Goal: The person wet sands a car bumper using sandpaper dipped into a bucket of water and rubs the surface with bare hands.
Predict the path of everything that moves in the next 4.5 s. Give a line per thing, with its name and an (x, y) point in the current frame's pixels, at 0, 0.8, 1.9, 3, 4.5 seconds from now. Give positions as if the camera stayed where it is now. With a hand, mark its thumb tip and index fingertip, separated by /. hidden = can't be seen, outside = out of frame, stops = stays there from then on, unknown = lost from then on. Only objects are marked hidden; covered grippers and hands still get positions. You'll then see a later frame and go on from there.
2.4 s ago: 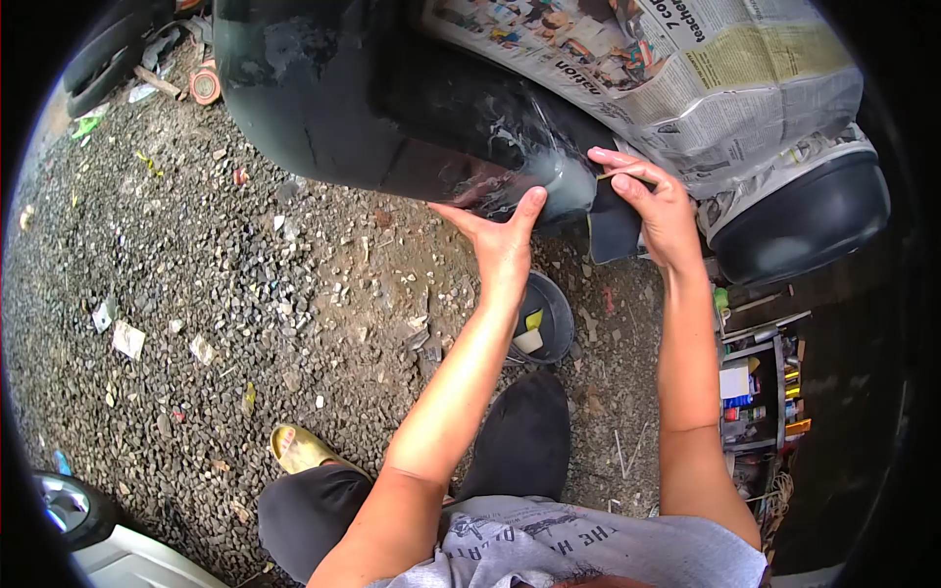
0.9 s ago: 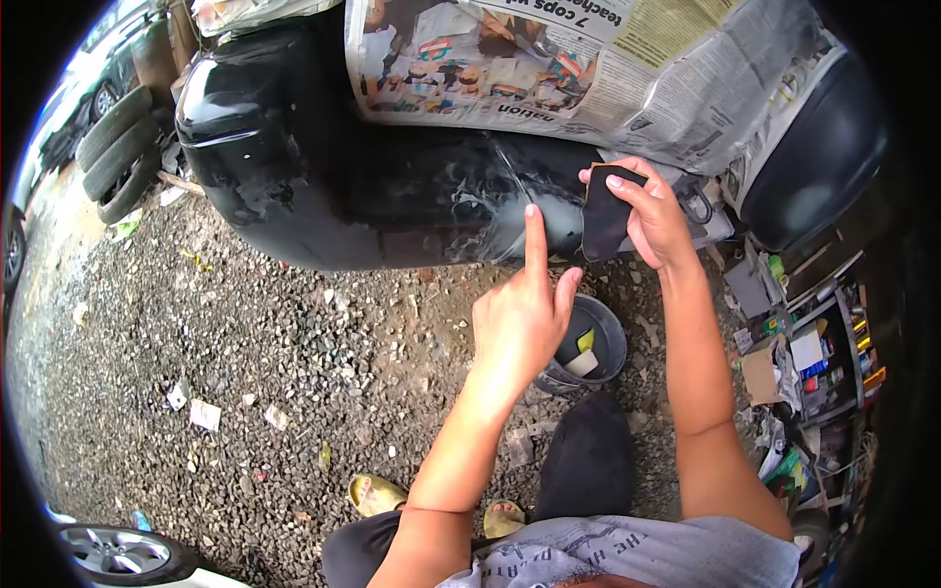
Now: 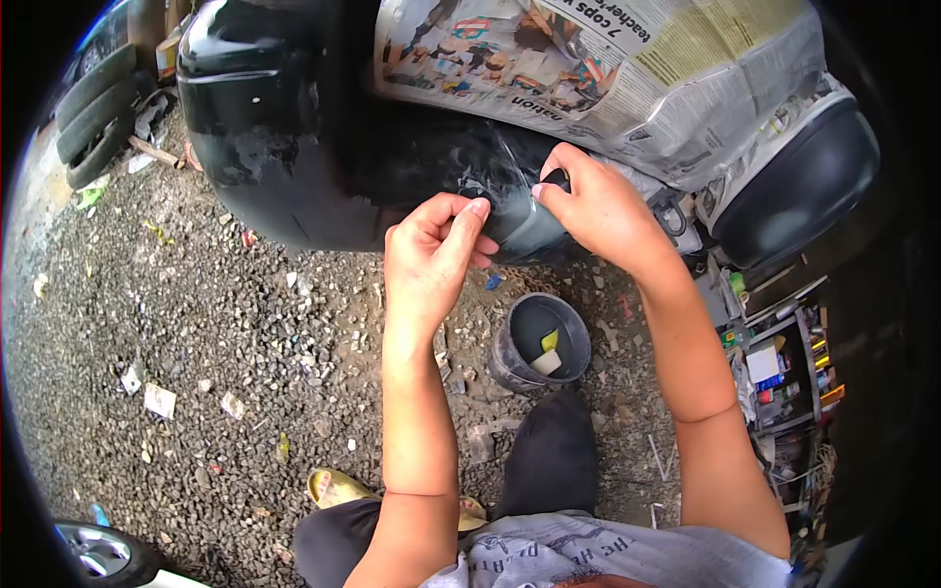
black sandpaper sheet: (556, 181) (544, 189) hidden (586, 237) (493, 237)
left hand: (480, 203)/(485, 214) (476, 201)/(485, 208) (488, 218)/(492, 202) (507, 276)/(505, 233) (464, 187)/(466, 180)
right hand: (544, 190)/(553, 176) (539, 188)/(549, 181) (534, 219)/(548, 216) (580, 205)/(581, 197) (491, 300)/(527, 208)

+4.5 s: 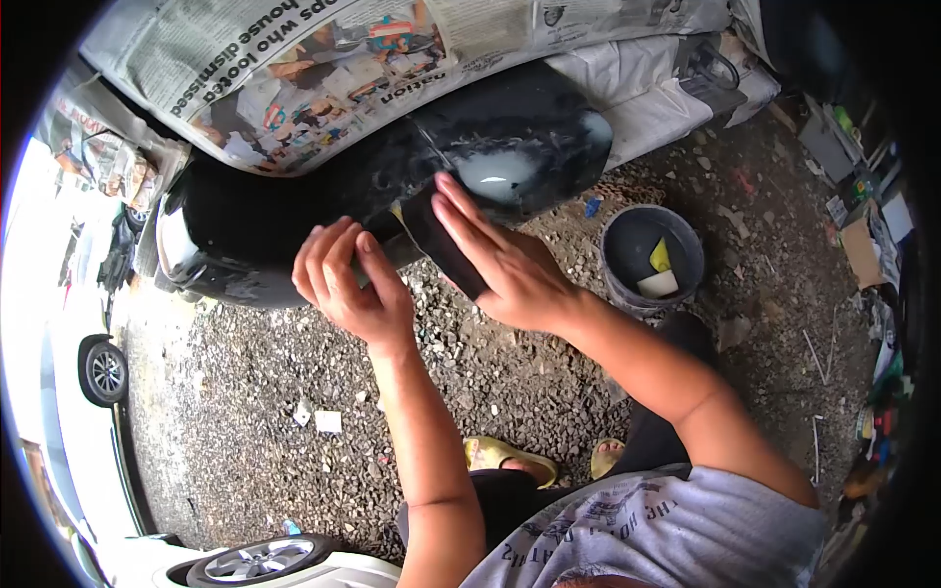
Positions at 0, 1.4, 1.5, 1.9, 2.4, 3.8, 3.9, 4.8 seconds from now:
black sandpaper sheet: (435, 235) (396, 235) (389, 229) (413, 197) (397, 193) (449, 263) (434, 247) (434, 245)
left hand: (358, 231)/(356, 225) (380, 264)/(338, 200) (382, 276)/(326, 203) (387, 264)/(327, 203) (387, 261)/(327, 199) (389, 279)/(333, 202) (391, 277)/(335, 200) (392, 261)/(328, 198)
right hand: (479, 282)/(443, 196) (444, 281)/(408, 200) (430, 269)/(410, 194) (429, 237)/(449, 190) (413, 232)/(426, 176) (490, 289)/(462, 229) (485, 278)/(441, 220) (464, 266)/(443, 205)

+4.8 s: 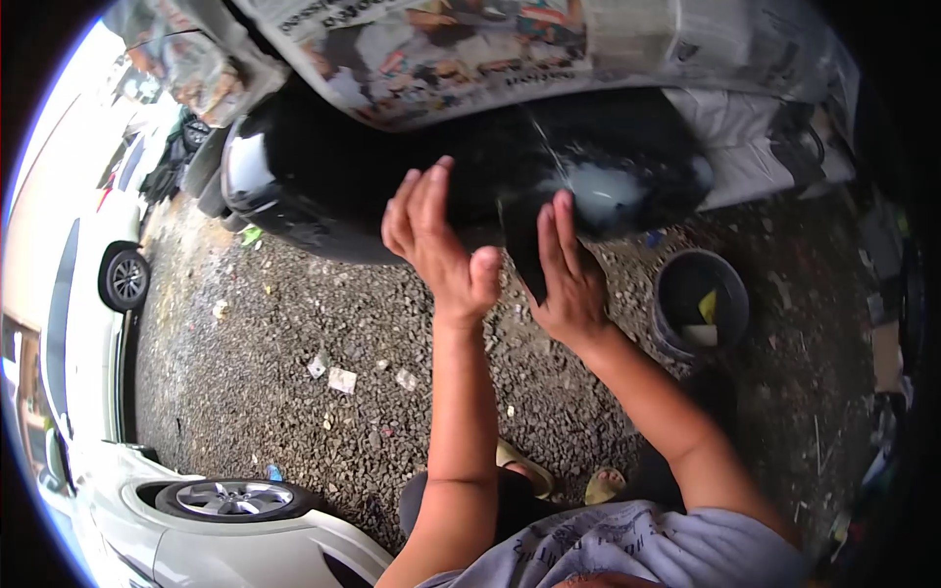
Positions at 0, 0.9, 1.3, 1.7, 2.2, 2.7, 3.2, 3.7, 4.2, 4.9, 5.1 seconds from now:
black sandpaper sheet: (522, 241) (569, 310) (695, 297) (683, 303) (582, 236) (381, 325) (380, 299) (379, 274) (314, 256) (332, 268) (285, 242)
left hand: (496, 250)/(437, 165) (545, 231)/(550, 198) (600, 264)/(569, 207) (595, 270)/(565, 221) (578, 297)/(553, 230) (399, 329)/(355, 334) (330, 244)/(279, 244) (416, 260)/(360, 259) (323, 237)/(272, 236) (346, 240)/(293, 244) (283, 217)/(246, 227)
right hand: (542, 268)/(547, 205) (580, 333)/(571, 279) (693, 302)/(697, 291) (684, 307)/(682, 293) (589, 236)/(580, 219) (512, 201)/(495, 176) (501, 201)/(486, 172) (499, 187)/(489, 164) (505, 176)/(491, 154) (505, 175)/(487, 150) (509, 181)/(488, 155)

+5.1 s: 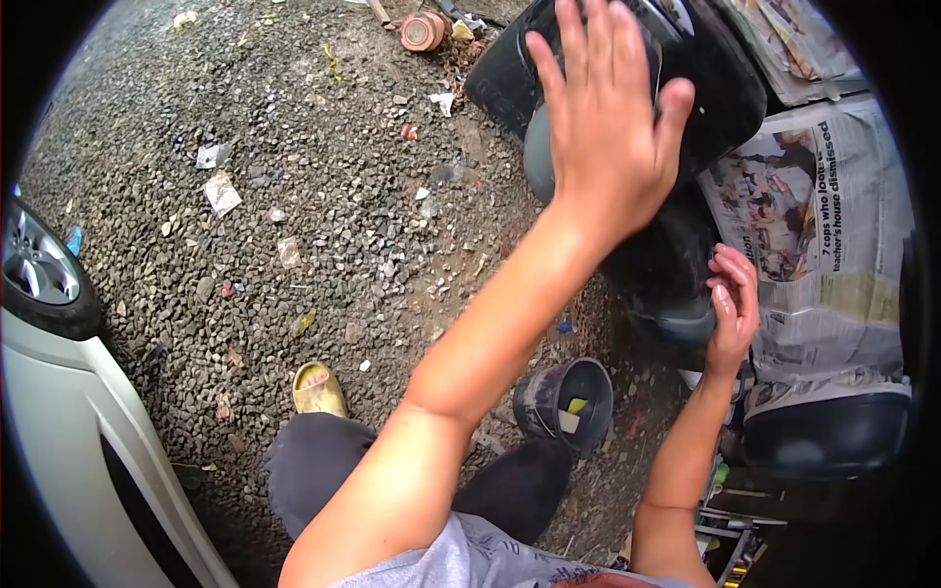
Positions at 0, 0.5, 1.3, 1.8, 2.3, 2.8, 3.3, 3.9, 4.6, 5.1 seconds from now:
black sandpaper sheet: (615, 81) (646, 161) (617, 134) (595, 117) (689, 105) (622, 57) (518, 167) (526, 174) (537, 185) (526, 146)
left hand: (683, 101)/(617, 13) (714, 243)/(691, 147) unknown
right hand: (717, 289)/(718, 258) (719, 288)/(722, 260) (698, 167)/(705, 99) (667, 207)/(670, 147) (709, 292)/(718, 252) (712, 295)/(720, 240) (707, 305)/(711, 253) (714, 303)/(718, 248) (722, 298)/(732, 246) (718, 295)/(728, 239)

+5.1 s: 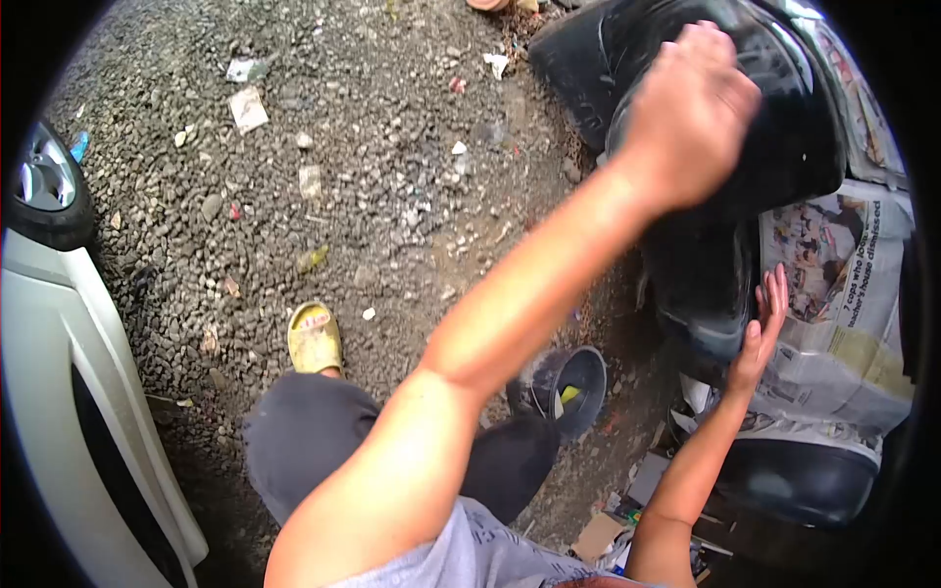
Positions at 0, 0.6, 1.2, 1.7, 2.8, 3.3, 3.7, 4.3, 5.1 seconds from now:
black sandpaper sheet: (635, 127) (627, 80) hidden hidden (652, 193) (684, 134) (695, 121) (613, 172) (653, 257)
left hand: (750, 94)/(723, 45) (685, 75)/(655, 30) (778, 122)/(743, 32) (789, 116)/(760, 30) (682, 221)/(649, 145) (710, 173)/(693, 96) (720, 155)/(711, 84) (631, 173)/(615, 116) (687, 275)/(655, 209)

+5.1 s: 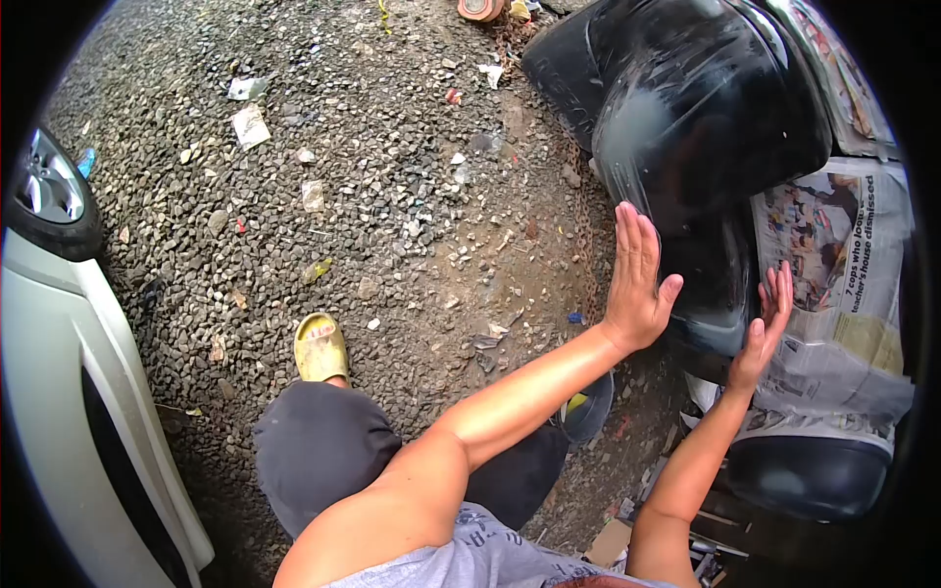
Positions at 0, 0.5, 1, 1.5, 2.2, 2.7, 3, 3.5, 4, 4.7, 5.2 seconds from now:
black sandpaper sheet: (644, 253) (631, 218) (615, 183) (678, 160) (695, 122) hidden hidden hidden hidden hidden hidden
left hand: (680, 269)/(642, 204) (682, 247)/(637, 185) (632, 171)/(577, 134) (719, 197)/(688, 111) (738, 172)/(716, 67) (735, 78)/outside (659, 126)/(610, 55) (651, 109)/(621, 48) (721, 223)/(686, 135) (718, 287)/(709, 217) (729, 285)/(723, 210)

